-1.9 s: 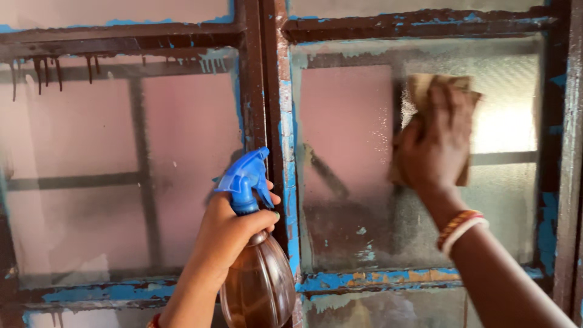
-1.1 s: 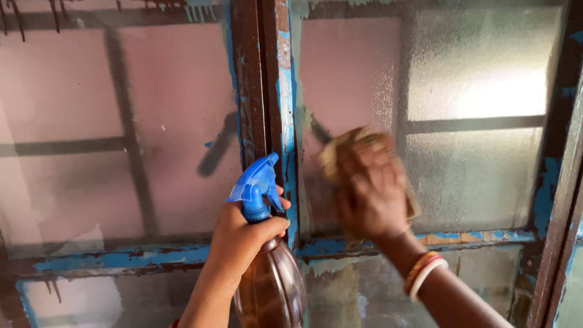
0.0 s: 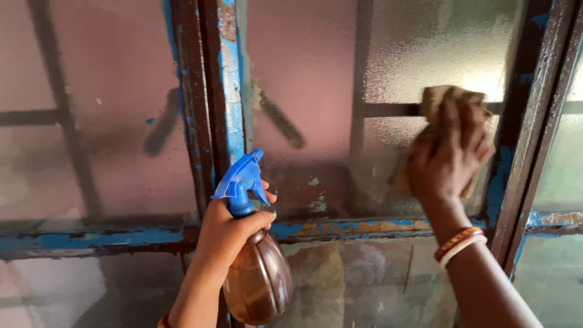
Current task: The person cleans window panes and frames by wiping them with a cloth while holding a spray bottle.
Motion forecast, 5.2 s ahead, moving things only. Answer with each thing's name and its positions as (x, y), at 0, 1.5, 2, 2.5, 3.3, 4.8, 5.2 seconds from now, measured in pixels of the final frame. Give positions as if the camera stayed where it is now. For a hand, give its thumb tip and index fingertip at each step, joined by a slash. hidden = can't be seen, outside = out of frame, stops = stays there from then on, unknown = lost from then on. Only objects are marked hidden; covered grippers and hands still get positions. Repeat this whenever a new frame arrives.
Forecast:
brown spray bottle with blue trigger: (251, 239) (320, 258) (359, 269) (396, 280) (357, 275) (185, 287) (172, 293)
tan wiping cloth: (448, 135) (502, 231) (506, 224) (505, 221) (460, 212) (279, 167) (244, 177)
left hand: (270, 216)/(264, 186) (336, 238)/(324, 210) (376, 250)/(363, 219) (417, 264)/(409, 234) (371, 258)/(361, 236) (204, 268)/(195, 236) (191, 273)/(185, 242)
right hand: (429, 133)/(444, 103) (489, 229)/(487, 206) (488, 224)/(486, 200) (495, 223)/(494, 198) (443, 217)/(447, 186) (261, 168)/(260, 130) (226, 183)/(216, 150)

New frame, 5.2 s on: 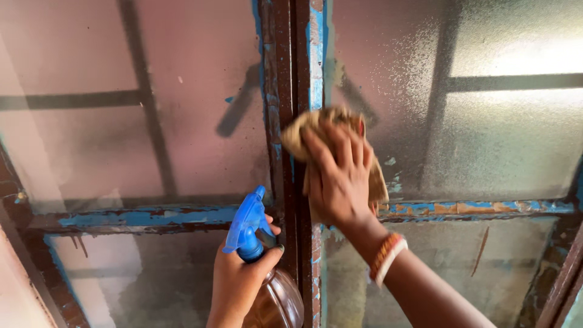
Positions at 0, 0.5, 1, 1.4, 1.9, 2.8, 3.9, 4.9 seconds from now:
brown spray bottle with blue trigger: (262, 269) (271, 268) (291, 269) (302, 277) (303, 281) (284, 291) (301, 285) (315, 285)
tan wiping cloth: (334, 157) (335, 140) (368, 214) (435, 216) (405, 219) (344, 217) (352, 206) (408, 213)
left hand: (278, 250)/(268, 220) (288, 251)/(280, 222) (310, 252)/(302, 222) (319, 259)/(311, 230) (320, 260)/(313, 236) (301, 270)/(293, 241) (316, 268)/(309, 238) (331, 267)/(323, 237)
right hand: (313, 162)/(308, 129) (317, 148)/(313, 111) (351, 229)/(330, 202) (412, 222)/(402, 196) (384, 224)/(373, 199) (323, 228)/(310, 201) (332, 222)/(316, 198) (386, 239)/(371, 223)

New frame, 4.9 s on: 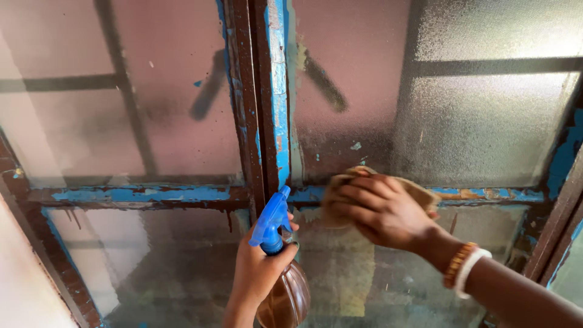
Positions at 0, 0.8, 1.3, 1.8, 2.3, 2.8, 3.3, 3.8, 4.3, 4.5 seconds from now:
brown spray bottle with blue trigger: (278, 260) (283, 255) (278, 261) (277, 265) (299, 258) (311, 259) (304, 250) (302, 249) (333, 246) (342, 243)
tan wiping cloth: (373, 196) (428, 198) (371, 194) (348, 193) (440, 199) (480, 205) (481, 206) (381, 202) (462, 203) (523, 205)
left hand: (294, 245)/(288, 217) (300, 242)/(296, 214) (295, 249)/(290, 219) (295, 252)/(291, 223) (317, 246)/(314, 219) (331, 246)/(327, 215) (324, 238)/(320, 209) (322, 237)/(318, 208) (352, 235)/(350, 208) (362, 234)/(359, 207)
right hand: (352, 221)/(337, 205) (408, 223)/(393, 202) (350, 215)/(341, 183) (329, 219)/(316, 187) (414, 214)/(409, 189) (450, 215)/(449, 186) (449, 218)/(446, 188) (362, 219)/(352, 189) (434, 219)/(427, 191) (492, 217)/(489, 190)

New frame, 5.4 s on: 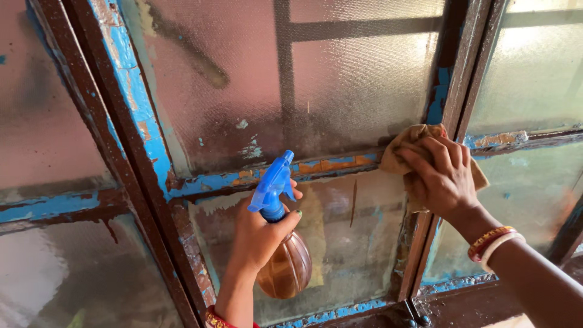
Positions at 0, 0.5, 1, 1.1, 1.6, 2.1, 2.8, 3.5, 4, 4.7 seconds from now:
brown spray bottle with blue trigger: (278, 226) (293, 217) (312, 216) (318, 216) (357, 209) (374, 208) (371, 229) (376, 239) (386, 247) (379, 250)
tan wiping cloth: (428, 164) (458, 151) (455, 140) (453, 145) (467, 78) (444, 155) (441, 181) (433, 209) (449, 161) (431, 187)
left hand: (297, 214)/(294, 186) (313, 206)/(310, 176) (332, 206)/(327, 177) (338, 205)/(334, 176) (376, 203)/(373, 175) (396, 199)/(393, 175) (390, 219)/(386, 197) (396, 233)/(393, 210) (407, 238)/(403, 213) (402, 240)/(394, 215)
right hand: (408, 174)/(400, 150) (433, 161)/(426, 133) (435, 153)/(430, 124) (432, 159)/(429, 130) (448, 87)/(452, 50) (425, 168)/(428, 143) (417, 191)/(424, 166) (412, 215)/(415, 193) (447, 164)/(455, 139) (412, 201)/(421, 171)

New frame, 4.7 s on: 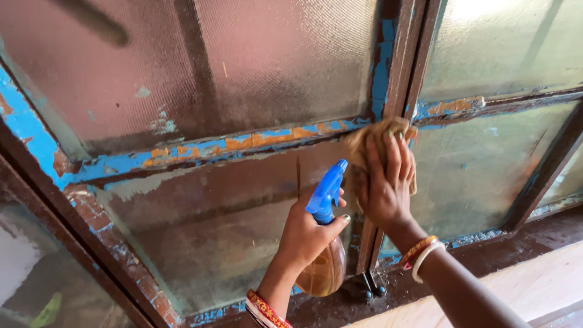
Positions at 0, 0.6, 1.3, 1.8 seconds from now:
brown spray bottle with blue trigger: (322, 230) (288, 255) (263, 253) (243, 248)
tan wiping cloth: (381, 159) (380, 175) (371, 185) (364, 196)
left hand: (346, 218)/(340, 192) (306, 245)/(296, 216) (282, 240)/(271, 212) (265, 234)/(251, 205)
right hand: (362, 175)/(371, 142) (357, 187)/(364, 154) (353, 194)/(353, 165) (345, 204)/(346, 175)

